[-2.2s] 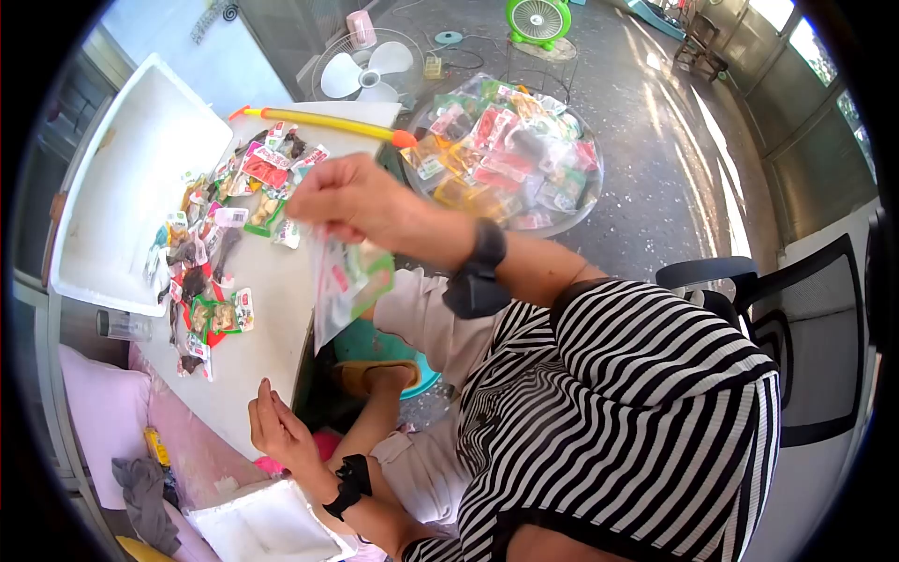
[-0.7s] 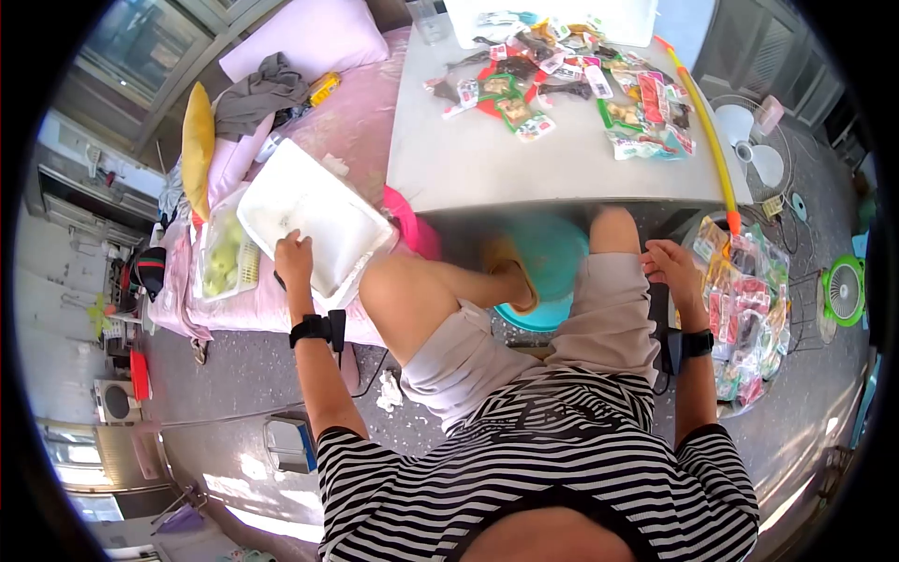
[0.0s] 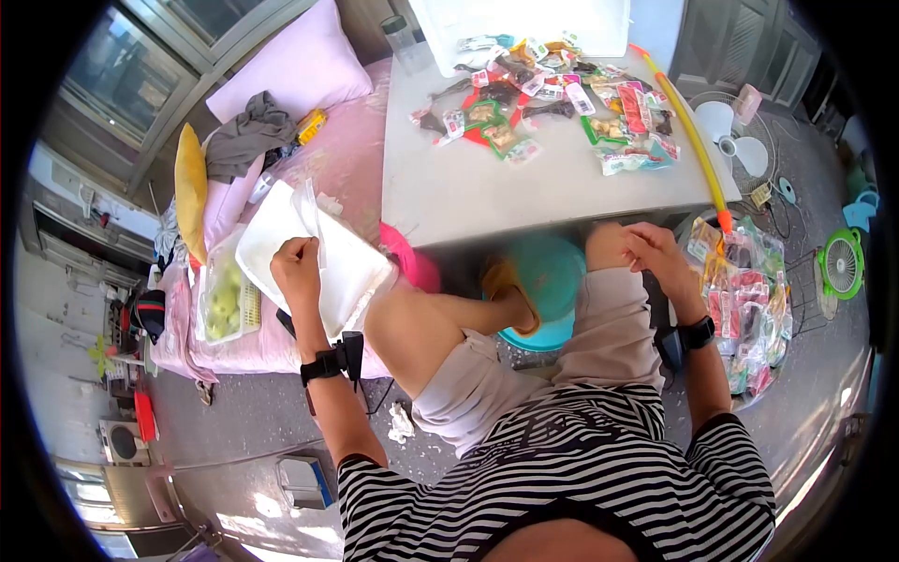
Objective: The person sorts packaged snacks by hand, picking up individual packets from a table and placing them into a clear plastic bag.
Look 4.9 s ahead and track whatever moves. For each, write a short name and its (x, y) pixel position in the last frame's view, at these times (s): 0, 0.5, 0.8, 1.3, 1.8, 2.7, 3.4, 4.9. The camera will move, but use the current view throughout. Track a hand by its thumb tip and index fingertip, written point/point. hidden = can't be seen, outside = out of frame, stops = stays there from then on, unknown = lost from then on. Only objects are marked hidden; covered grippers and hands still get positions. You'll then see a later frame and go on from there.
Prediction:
clear plastic bag: (309, 222) (490, 184) (484, 192) (480, 184) (480, 186) (461, 180) (469, 188) (470, 169)
green snack packet: (510, 143) (510, 143) (510, 143) (510, 143) (510, 143) (505, 138) (538, 223) (463, 159)
left hand: (313, 241)/(310, 243) (504, 208)/(495, 211) (508, 214)/(498, 217) (493, 206)/(489, 211) (505, 218)/(499, 210) (482, 221)/(483, 216) (501, 214)/(496, 209) (484, 215)/(486, 205)
right hand: (629, 237)/(621, 235) (531, 189)/(527, 200) (522, 194)/(522, 205) (523, 198)/(522, 206) (518, 202)/(516, 210) (509, 156)/(527, 144) (546, 225)/(547, 218) (494, 220)/(485, 183)

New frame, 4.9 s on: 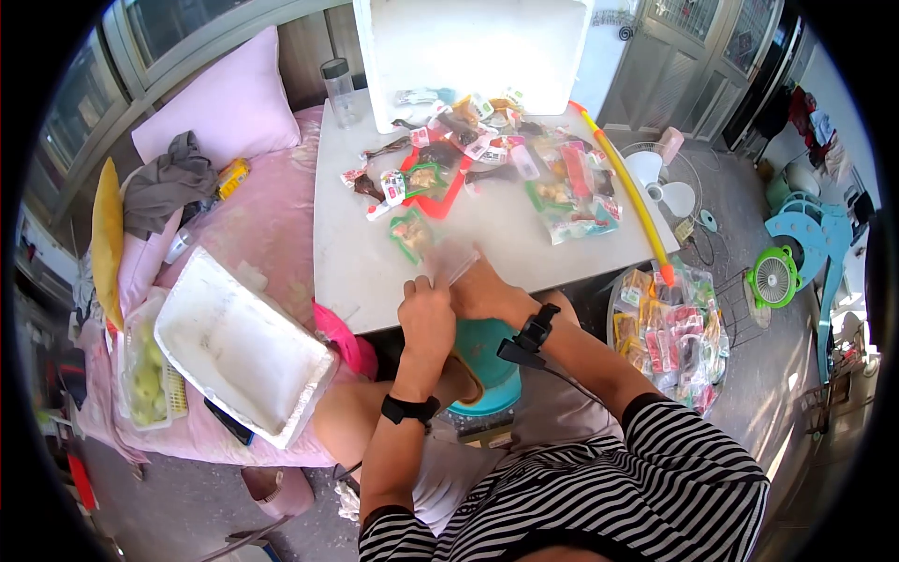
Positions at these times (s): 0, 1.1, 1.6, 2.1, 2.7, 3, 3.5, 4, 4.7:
clear plastic bag: (419, 246) (410, 253) (423, 258) (410, 262) (407, 263) (411, 260) (418, 256) (413, 256) (406, 262)
green snack packet: (413, 236) (409, 242) (427, 250) (410, 260) (400, 266) (410, 259) (412, 253) (406, 253) (397, 265)
green snack packet: (417, 180) (468, 208) (494, 299) (418, 249) (412, 253) (419, 250) (420, 246) (417, 246) (411, 251)
green snack packet: (552, 195) (552, 195) (552, 195) (552, 195) (552, 195) (552, 195) (544, 198) (542, 184) (484, 316)
right hand: (443, 300)/(433, 261) (480, 196)/(484, 196) (515, 296)/(515, 291) (457, 279)/(452, 279) (445, 293)/(433, 291) (434, 301)/(421, 297) (548, 203)/(547, 198) (549, 187)/(556, 170) (492, 329)/(483, 320)

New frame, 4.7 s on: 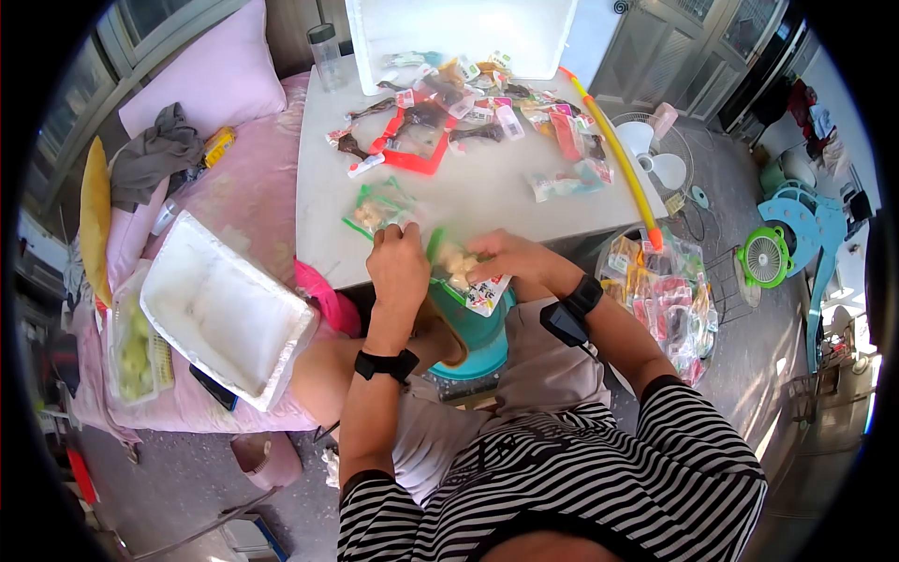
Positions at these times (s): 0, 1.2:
green snack packet: (465, 270) (397, 197)
right hand: (471, 280)/(462, 272) (424, 214)/(417, 215)

